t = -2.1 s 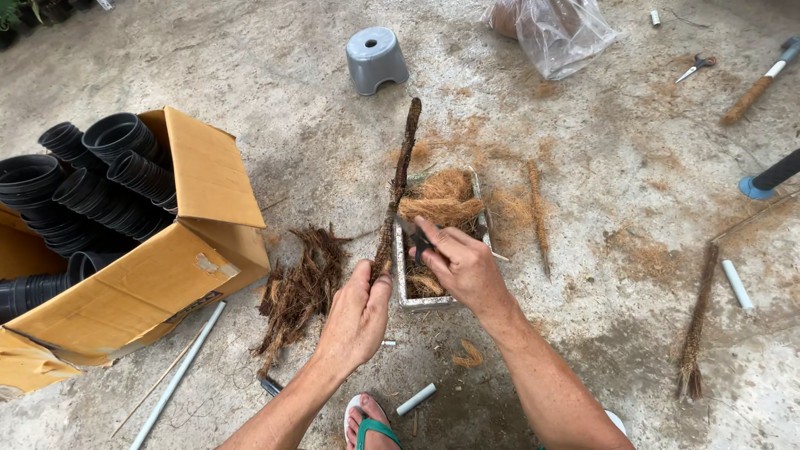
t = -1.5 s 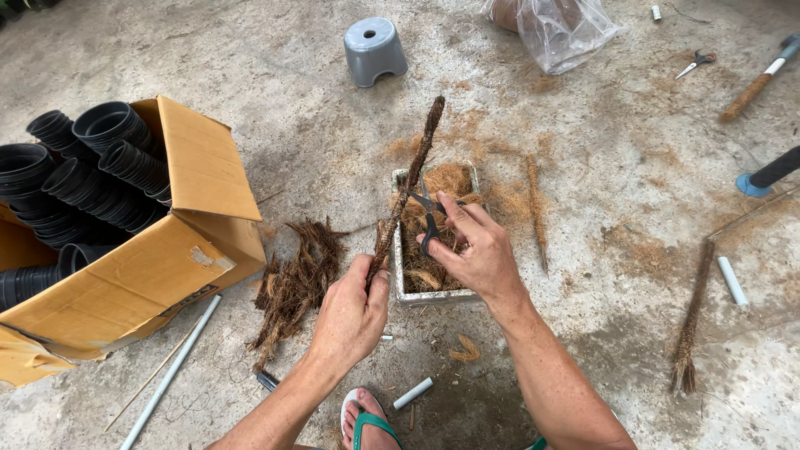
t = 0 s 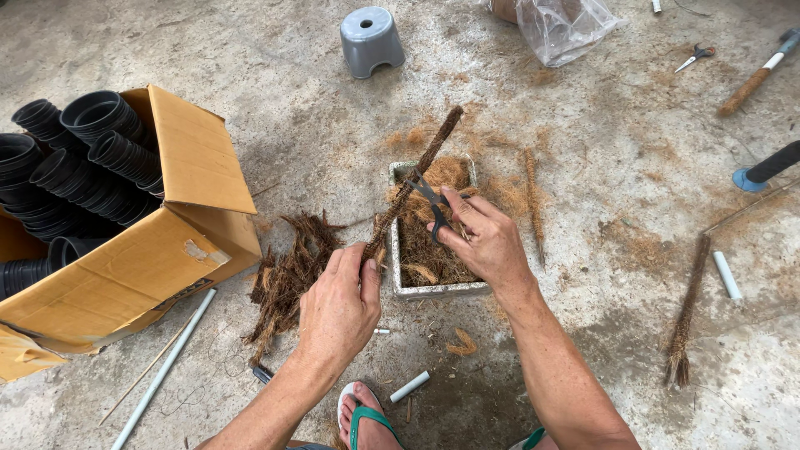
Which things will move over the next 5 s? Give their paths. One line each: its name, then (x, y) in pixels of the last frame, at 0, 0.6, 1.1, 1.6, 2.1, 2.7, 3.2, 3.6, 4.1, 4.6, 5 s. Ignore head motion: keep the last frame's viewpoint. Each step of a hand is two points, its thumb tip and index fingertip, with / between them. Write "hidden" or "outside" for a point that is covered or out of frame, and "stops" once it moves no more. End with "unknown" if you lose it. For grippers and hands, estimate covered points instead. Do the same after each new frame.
dark brown fiber-wrapped stick: (410, 185) (404, 192) (406, 195) (396, 203) (393, 198) (390, 196) (391, 194) (390, 194) (393, 195) (392, 197) (390, 203)
black-handled scissors: (435, 205) (439, 205) (438, 204) (433, 208) (420, 215) (414, 218) (411, 218) (404, 224) (419, 216) (434, 208) (430, 211)
left hand: (370, 264)/(363, 248) (364, 265)/(359, 247) (358, 267)/(355, 246) (349, 264)/(348, 241) (356, 263)/(351, 238) (355, 264)/(351, 236) (357, 263)/(351, 235) (360, 262)/(354, 236) (356, 263)/(353, 238) (352, 267)/(351, 239) (347, 266)/(348, 239)
right hand: (436, 231)/(442, 196) (438, 227)/(442, 201) (437, 231)/(443, 203) (438, 237)/(440, 207) (426, 246)/(432, 205) (422, 247)/(422, 212) (420, 247)/(419, 215) (411, 251)/(414, 216) (421, 238)/(422, 210) (429, 231)/(434, 204) (430, 234)/(433, 207)

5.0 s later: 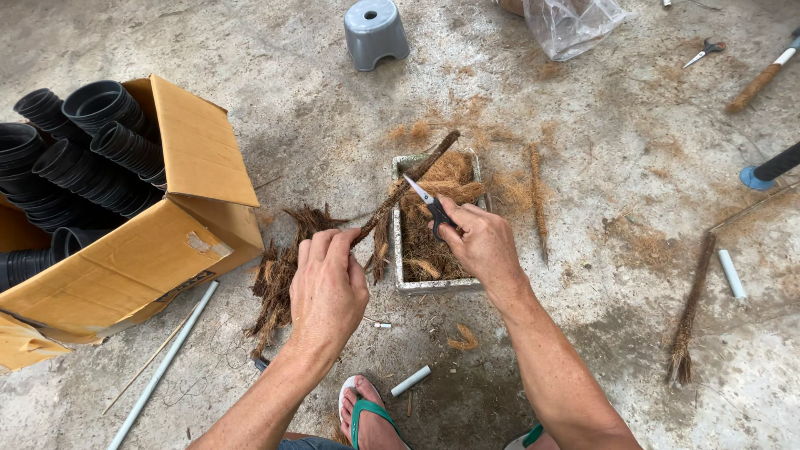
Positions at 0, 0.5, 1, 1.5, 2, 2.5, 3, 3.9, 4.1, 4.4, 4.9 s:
dark brown fiber-wrapped stick: (394, 198) (394, 197) (395, 197) (410, 211) (409, 209) (405, 206) (399, 201) (393, 198) (390, 195) (390, 196) (384, 201)
black-handled scissors: (434, 206) (438, 206) (472, 179) (482, 178) (482, 177) (482, 182) (474, 186) (443, 197) (437, 200) (423, 205) (425, 213)
left hand: (350, 260)/(351, 233) (346, 259)/(350, 230) (348, 259)/(350, 237) (357, 267)/(364, 246) (356, 267)/(362, 243) (349, 263)/(354, 240) (343, 260)/(350, 231) (341, 256)/(341, 227) (337, 253)/(338, 226) (339, 256)/(339, 229) (329, 252)/(332, 225)
right hand: (433, 229)/(436, 203) (438, 231)/(439, 208) (452, 208)/(466, 183) (467, 200)/(478, 188) (468, 202)/(480, 191) (471, 202)/(481, 189) (465, 210)/(478, 187) (439, 219)/(443, 196) (432, 229)/(442, 200) (428, 236)/(431, 204) (426, 235)/(427, 212)

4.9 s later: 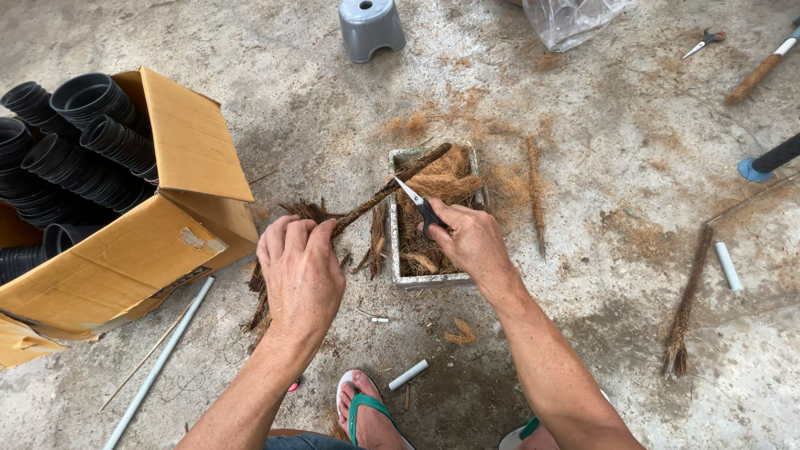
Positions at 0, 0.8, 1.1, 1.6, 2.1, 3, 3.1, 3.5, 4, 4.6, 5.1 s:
dark brown fiber-wrapped stick: (381, 195) (384, 189) (384, 187) (386, 188) (383, 186) (379, 187) (379, 189) (374, 184) (364, 185) (368, 187) (362, 179)
black-handled scissors: (422, 206) (410, 210) (409, 212) (400, 211) (412, 212) (393, 223) (397, 223) (400, 223) (381, 248) stops
left hand: (326, 247)/(328, 220) (345, 247)/(339, 223) (346, 247)/(343, 226) (353, 245)/(350, 226) (349, 250)/(349, 225) (354, 250)/(353, 223) (356, 251)/(355, 224) (355, 247)/(348, 219) (346, 254)/(329, 215) (349, 259)/(332, 213) (335, 259)/(318, 193)
right hand: (424, 229)/(425, 205) (417, 239)/(417, 207) (407, 243)/(416, 203) (410, 240)/(413, 208) (411, 238)/(412, 209) (402, 252)/(400, 214) (404, 248)/(399, 214) (402, 248)/(399, 214) (389, 277)/(383, 234) (387, 272)/(380, 238) (389, 282)/(379, 237)

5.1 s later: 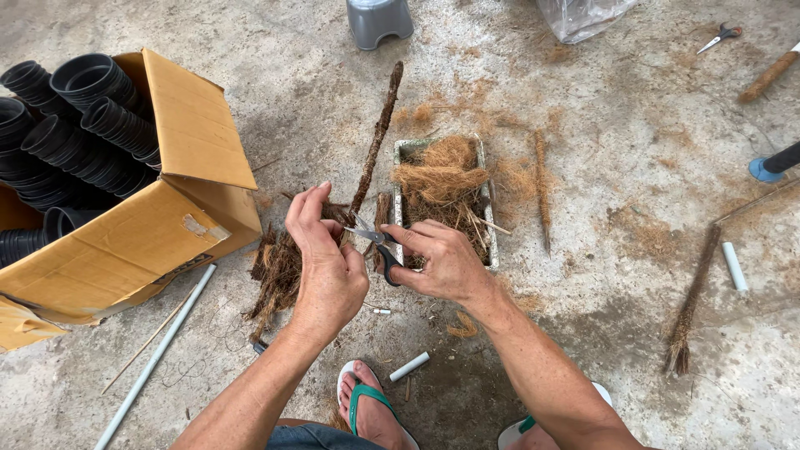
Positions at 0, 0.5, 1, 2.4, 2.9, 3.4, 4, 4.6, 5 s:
dark brown fiber-wrapped stick: (369, 169) (371, 169) (374, 167) (397, 164) (406, 164) (405, 165) (413, 170) (416, 172) (417, 175)
black-handled scissors: (380, 240) (390, 232) (395, 224) (411, 207) (422, 192) (426, 197) (435, 189) (442, 184) (448, 177)
left hand: (339, 250)/(323, 182) (342, 250)/(322, 181) (349, 251)/(328, 183) (353, 261)/(360, 195) (356, 263)/(371, 200) (354, 263)/(371, 201) (357, 264)/(377, 204) (360, 268)/(383, 207) (365, 261)/(389, 210)
right hand: (393, 273)/(384, 228) (393, 262)/(388, 224) (393, 251)/(394, 216) (414, 230)/(413, 197) (416, 224)/(429, 178) (424, 221)/(427, 193) (429, 217)/(439, 179) (431, 212)/(448, 174) (441, 208)/(449, 180)

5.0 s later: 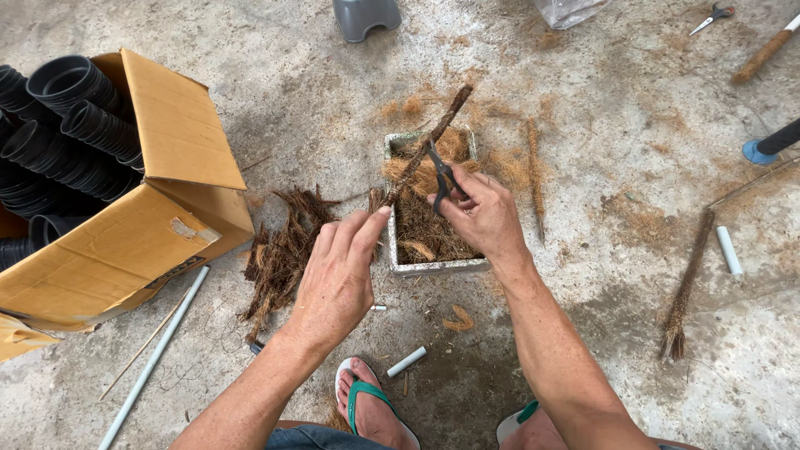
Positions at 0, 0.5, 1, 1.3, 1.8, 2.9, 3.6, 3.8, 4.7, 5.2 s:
dark brown fiber-wrapped stick: (409, 171) (405, 173) (402, 171) (403, 171) (404, 173) (445, 191) (370, 186) (358, 184) (379, 195) (374, 188)
black-handled scissors: (441, 171) (446, 176) (435, 181) (433, 181) (437, 178) (484, 171) (405, 194) (391, 202) (411, 201) (410, 181)
left hand: (360, 260)/(382, 208) (356, 263)/(393, 214) (361, 260)/(388, 211) (356, 260)/(384, 206) (352, 263)/(381, 207) (382, 303)/(429, 247) (376, 220)/(377, 209) (364, 221)/(369, 210) (381, 228)/(384, 218) (378, 216)/(379, 202)
right hand: (436, 203)/(443, 174) (444, 202)/(447, 177) (432, 209)/(439, 178) (433, 208)/(437, 180) (432, 205)/(444, 170) (461, 179)/(471, 166) (404, 220)/(402, 174) (403, 233)/(390, 182) (412, 225)/(409, 200) (410, 214)/(410, 188)

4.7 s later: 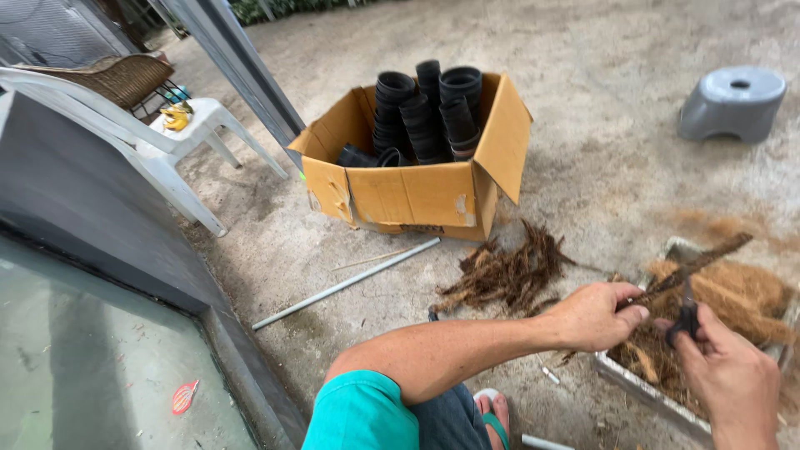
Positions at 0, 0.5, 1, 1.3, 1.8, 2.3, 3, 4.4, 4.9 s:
dark brown fiber-wrapped stick: (662, 285) (661, 276) (665, 263) (682, 254) (698, 285) (681, 289) (682, 291) (688, 303) (691, 303)
black-handled scissors: (686, 312) (690, 293) (694, 289) (709, 320) (709, 321) (709, 321) (700, 326) (706, 318) (704, 318)
left hand: (644, 313)/(646, 306) (648, 301)/(650, 290) (655, 286)/(651, 263) (650, 286)/(650, 288) (658, 308)/(666, 304) (652, 316)/(652, 306) (653, 321)/(647, 303) (644, 339)/(646, 304) (639, 332)/(651, 303)
right hand: (668, 333)/(685, 310) (663, 321)/(683, 299) (677, 301)/(685, 291) (687, 332)/(717, 301) (681, 347)/(736, 303) (688, 346)/(726, 308) (685, 336)/(716, 305) (678, 348)/(732, 317) (678, 342)/(721, 315)

